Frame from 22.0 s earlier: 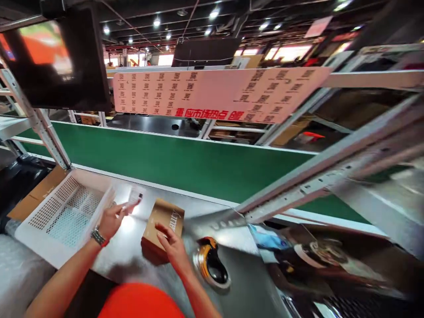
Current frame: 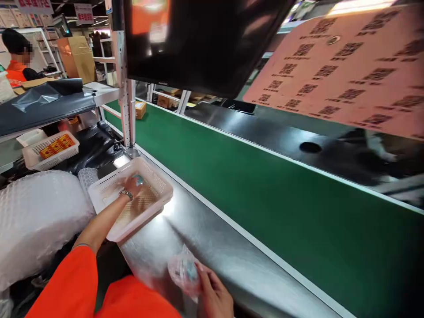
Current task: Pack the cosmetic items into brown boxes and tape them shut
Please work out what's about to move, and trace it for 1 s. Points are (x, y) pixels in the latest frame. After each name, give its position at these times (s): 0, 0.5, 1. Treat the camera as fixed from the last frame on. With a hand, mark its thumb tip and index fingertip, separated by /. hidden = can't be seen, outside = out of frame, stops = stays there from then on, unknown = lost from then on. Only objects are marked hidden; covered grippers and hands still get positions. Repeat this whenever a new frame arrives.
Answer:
right hand: (198, 263)/(193, 265) (202, 261)/(195, 269) (191, 271)/(182, 270)

